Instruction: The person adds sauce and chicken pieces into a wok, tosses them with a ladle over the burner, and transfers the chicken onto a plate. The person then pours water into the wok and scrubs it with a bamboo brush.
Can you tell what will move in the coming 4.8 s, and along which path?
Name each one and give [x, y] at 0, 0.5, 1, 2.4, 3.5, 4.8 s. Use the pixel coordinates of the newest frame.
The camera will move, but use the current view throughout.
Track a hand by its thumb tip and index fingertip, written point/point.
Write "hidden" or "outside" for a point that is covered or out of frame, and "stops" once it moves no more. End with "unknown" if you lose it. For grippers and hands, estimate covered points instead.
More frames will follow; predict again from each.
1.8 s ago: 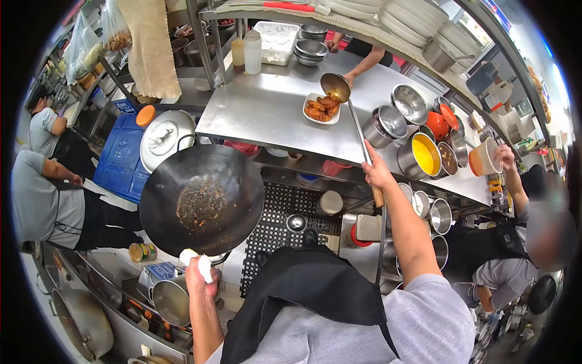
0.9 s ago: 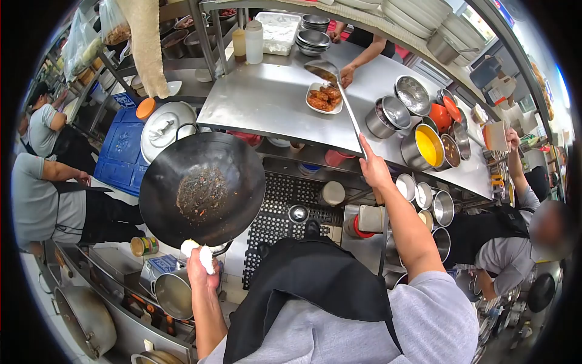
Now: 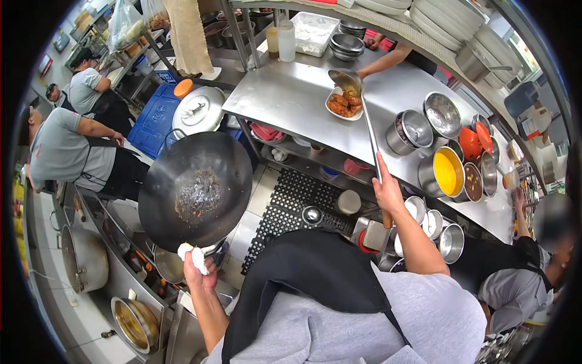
black wok: [195, 192] [171, 267] [205, 317] [226, 339] stops
steel ladle with wooden handle: [369, 130] [196, 205] [204, 262] [198, 297] hidden hidden
white cloth: [194, 256] [206, 322] [243, 306] [296, 280] stops
small steel bowl: [312, 216] [312, 216] [312, 216] [312, 216] [312, 216] [332, 165]
left hand: [189, 249]/[195, 253] [197, 319]/[204, 318] [236, 305]/[237, 301] [255, 218]/[258, 218] [306, 163]/[306, 163] [304, 148]/[308, 150]
right hand: [375, 179]/[381, 152] [270, 215]/[234, 198] [244, 196]/[228, 208] [189, 244]/[185, 259] [287, 183]/[289, 188] [337, 186]/[337, 179]

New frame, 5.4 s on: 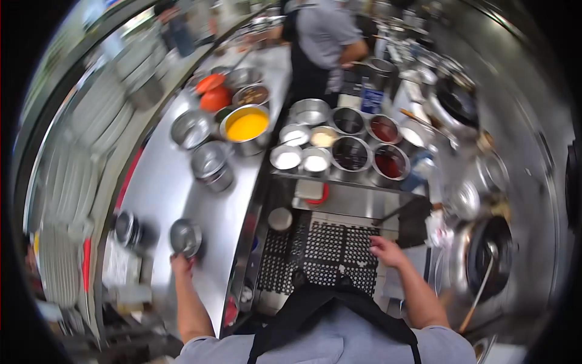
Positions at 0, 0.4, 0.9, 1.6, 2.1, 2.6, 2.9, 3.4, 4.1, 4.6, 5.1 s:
steel ladle with wooden handle: [483, 284] [483, 284] [504, 266] [506, 221] [509, 193] [515, 196] [519, 246] [498, 287] [497, 273] [501, 181] [518, 196]
perforated steel strainer: [467, 200] [467, 200] [467, 200] [464, 197] [469, 191] [477, 192] [495, 193] [513, 235] [505, 184] [473, 192] [498, 173]
left hand: [182, 252]/[182, 250] [306, 252]/[307, 251] [426, 217]/[424, 207] [446, 204]/[444, 212] [451, 210]/[450, 209] [452, 206]/[451, 205] [468, 206]/[466, 203] [493, 248]/[494, 245] [474, 208]/[474, 202] [445, 212]/[444, 211] [465, 192]/[463, 189]
right hand: [373, 251]/[373, 239] [484, 318]/[483, 320] [499, 283]/[500, 277] [504, 230]/[508, 225] [504, 201]/[511, 198] [525, 199]/[523, 199] [527, 248]/[527, 246] [505, 300]/[503, 298] [480, 291]/[494, 283] [498, 179]/[499, 178] [528, 199]/[527, 199]

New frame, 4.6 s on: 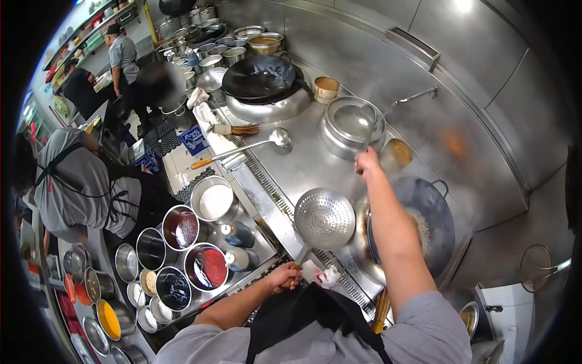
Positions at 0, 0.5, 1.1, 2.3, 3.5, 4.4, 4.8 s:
steel ladle with wooden handle: [368, 137] [407, 158] [452, 281] [406, 279] [407, 231] [435, 252] [431, 247]
perforated steel strainer: [324, 220] [339, 188] [423, 199] [338, 188] [328, 217] stops
bamboo brush with yellow handle: [382, 310] [382, 310] [382, 310] [382, 310] [383, 315] [431, 249] [432, 251]
left hand: [300, 275]/[301, 269] [298, 262]/[296, 252] [402, 250]/[399, 246] [310, 265]/[307, 254] [395, 182]/[390, 186] [467, 206]/[459, 209] [472, 198]/[465, 191]
right hand: [358, 154]/[359, 150] [425, 179]/[421, 179] [449, 311]/[451, 295] [396, 313]/[408, 298] [377, 328]/[384, 321] [442, 275]/[439, 255] [439, 280]/[442, 256]

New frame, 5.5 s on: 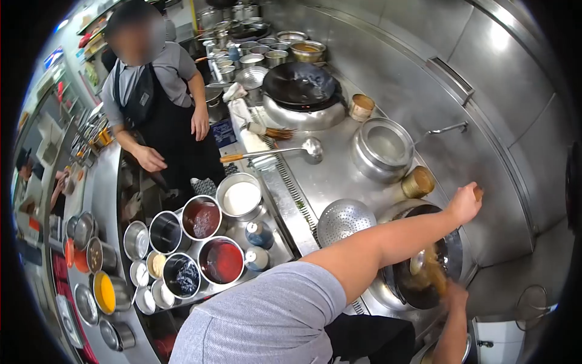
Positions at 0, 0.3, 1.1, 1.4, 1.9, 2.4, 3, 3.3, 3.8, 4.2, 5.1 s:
steel ladle with wooden handle: [427, 250] [427, 259] [425, 291] [444, 277] [429, 243] [388, 215] [444, 283] outside outside stops
bamboo brush with yellow handle: [436, 274] [421, 271] [482, 291] [477, 257] [432, 262] [436, 270] [429, 338] outside outside [449, 358] [418, 243]
left hand: [479, 197]/[477, 190] [486, 199]/[483, 191] [420, 331]/[425, 323] [436, 271]/[422, 267] [429, 216]/[419, 224] [359, 162]/[360, 173] [477, 254]/[466, 260] unknown
right hand: [442, 300]/[450, 278] [418, 288]/[425, 281] [477, 315]/[492, 292] [454, 298]/[476, 279] [430, 297]/[449, 277] [424, 296]/[443, 278] [408, 359]/[434, 348] outside outside outside [418, 261]/[422, 257]

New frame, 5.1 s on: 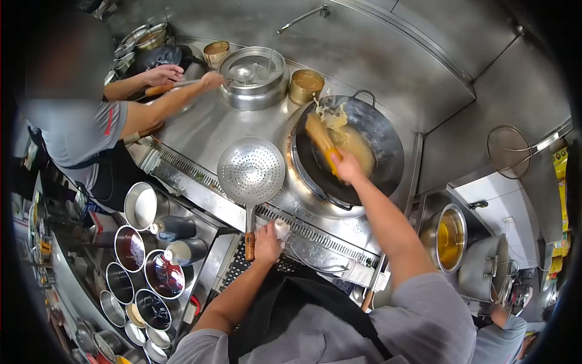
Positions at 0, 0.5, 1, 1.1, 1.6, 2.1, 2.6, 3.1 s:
white cloth: [280, 230] [271, 222] [316, 216] [336, 202] [292, 158] [230, 218] [292, 160] [297, 161]
bamboo brush with yellow handle: [324, 142] [333, 129] [356, 149] [341, 146] [366, 149] [321, 145] [339, 143] [358, 130]
left hand: [280, 240]/[273, 220] [273, 217]/[276, 215] [318, 204]/[322, 213] [338, 197]/[332, 198] [300, 155]/[285, 150] [232, 212]/[238, 217] [297, 157]/[289, 159] [302, 164]/[285, 155]
right hand: [334, 159]/[340, 153] [337, 147]/[340, 141] [364, 154]/[367, 155] [348, 157]/[352, 155] [371, 158]/[375, 157] [334, 164]/[339, 155] [346, 160]/[352, 159] [366, 154]/[371, 149]

